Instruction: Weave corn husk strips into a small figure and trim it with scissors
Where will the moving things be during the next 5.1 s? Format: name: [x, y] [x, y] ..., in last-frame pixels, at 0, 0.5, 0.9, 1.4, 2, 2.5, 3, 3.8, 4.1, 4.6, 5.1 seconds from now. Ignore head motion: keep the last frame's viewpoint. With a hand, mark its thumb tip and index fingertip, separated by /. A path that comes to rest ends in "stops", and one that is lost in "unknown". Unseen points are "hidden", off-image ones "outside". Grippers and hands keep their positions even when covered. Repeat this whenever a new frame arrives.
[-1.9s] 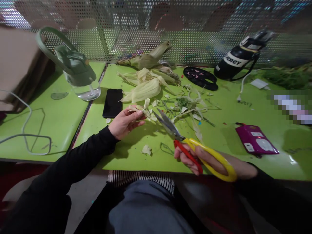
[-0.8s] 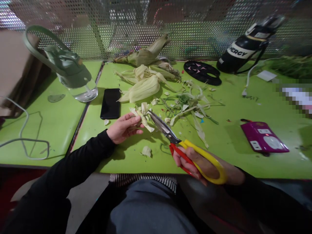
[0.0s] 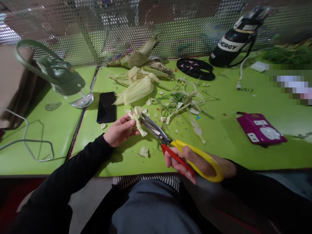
red and yellow handled scissors: [172, 143] [182, 138] [173, 139] [173, 139] [171, 141] [177, 120] [164, 118] [162, 124] [160, 125] [159, 127] [163, 123]
small woven corn husk figure: [136, 118] [138, 118] [137, 122] [135, 122] [135, 121] [137, 113] [131, 107] [129, 108] [128, 108] [131, 114] [125, 109]
left hand: [136, 120]/[136, 117] [138, 119]/[136, 117] [142, 125]/[140, 122] [141, 124]/[140, 123] [142, 124]/[140, 123] [135, 116]/[133, 110] [129, 110]/[125, 106] [130, 110]/[124, 108] [130, 110]/[125, 108] [134, 113]/[128, 112] [130, 111]/[128, 109]
right hand: [182, 148]/[168, 163] [175, 158]/[177, 142] [168, 156]/[170, 143] [167, 154]/[173, 148] [163, 152]/[178, 152] [167, 130]/[177, 131] [157, 128]/[162, 127] [156, 136]/[158, 131] [152, 139]/[159, 129] [151, 140]/[160, 133] [158, 133]/[164, 134]

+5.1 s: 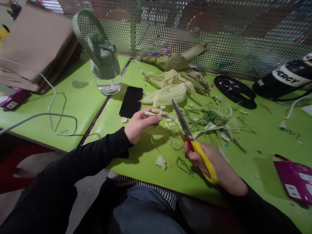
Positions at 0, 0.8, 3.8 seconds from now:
red and yellow handled scissors: [192, 140] [215, 157] [187, 140]
small woven corn husk figure: [158, 113] [167, 127] [153, 104]
left hand: [163, 117]/[160, 114] [171, 128]/[163, 130] [158, 107]/[153, 103]
right hand: [182, 149]/[187, 152] [210, 175]/[208, 159] [196, 154]/[174, 151]

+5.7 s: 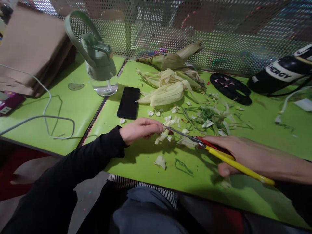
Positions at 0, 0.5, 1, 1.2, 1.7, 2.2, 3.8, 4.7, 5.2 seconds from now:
red and yellow handled scissors: hidden [205, 147] [207, 135] [208, 131] [208, 124] [221, 129] [201, 145] [185, 139] [185, 140]
small woven corn husk figure: [163, 131] [162, 134] [162, 133] [165, 123] [161, 116] [172, 122] [163, 111] stops
left hand: [164, 129]/[167, 134] [164, 131]/[163, 138] [163, 130]/[162, 134] [162, 124]/[165, 123] [157, 117]/[158, 113] [170, 124]/[168, 120] [166, 114]/[160, 108] stops

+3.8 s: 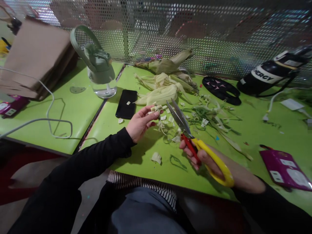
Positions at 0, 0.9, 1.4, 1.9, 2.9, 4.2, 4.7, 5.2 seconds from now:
red and yellow handled scissors: [191, 139] [178, 136] [178, 136] [189, 135] hidden hidden [204, 126] [206, 124]
small woven corn husk figure: [157, 110] [157, 111] [157, 111] [157, 111] [158, 116] [161, 121] [167, 123] [163, 125]
left hand: [160, 112]/[155, 108] [159, 113]/[155, 110] [160, 113]/[155, 110] [160, 112]/[157, 111] [162, 118]/[163, 118] [167, 127]/[164, 126] [169, 126]/[168, 126] [168, 130]/[163, 130]
right hand: [197, 150]/[180, 147] [170, 142]/[178, 142] [170, 142]/[177, 145] [179, 139]/[184, 142] unknown

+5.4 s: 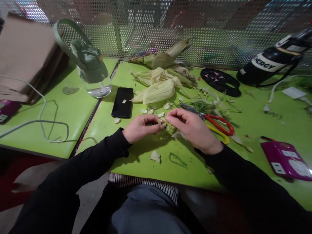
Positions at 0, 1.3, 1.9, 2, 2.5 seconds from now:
red and yellow handled scissors: [206, 120] [201, 118] [204, 118] [209, 117] [190, 153]
small woven corn husk figure: [163, 122] [158, 116] [160, 118] [160, 117] [155, 109]
left hand: [168, 128]/[162, 127] [162, 119]/[157, 117] [161, 118]/[157, 117] [160, 117]/[155, 116] [157, 111]/[150, 107]
right hand: [165, 116]/[166, 120] [199, 118]/[202, 122] [212, 128]/[222, 129] [213, 125]/[224, 127] [207, 174]/[176, 169]

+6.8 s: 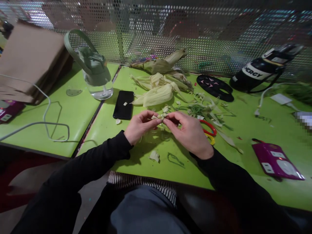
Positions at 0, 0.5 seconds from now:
left hand: [163, 120]/[158, 117] [161, 114]/[157, 115]

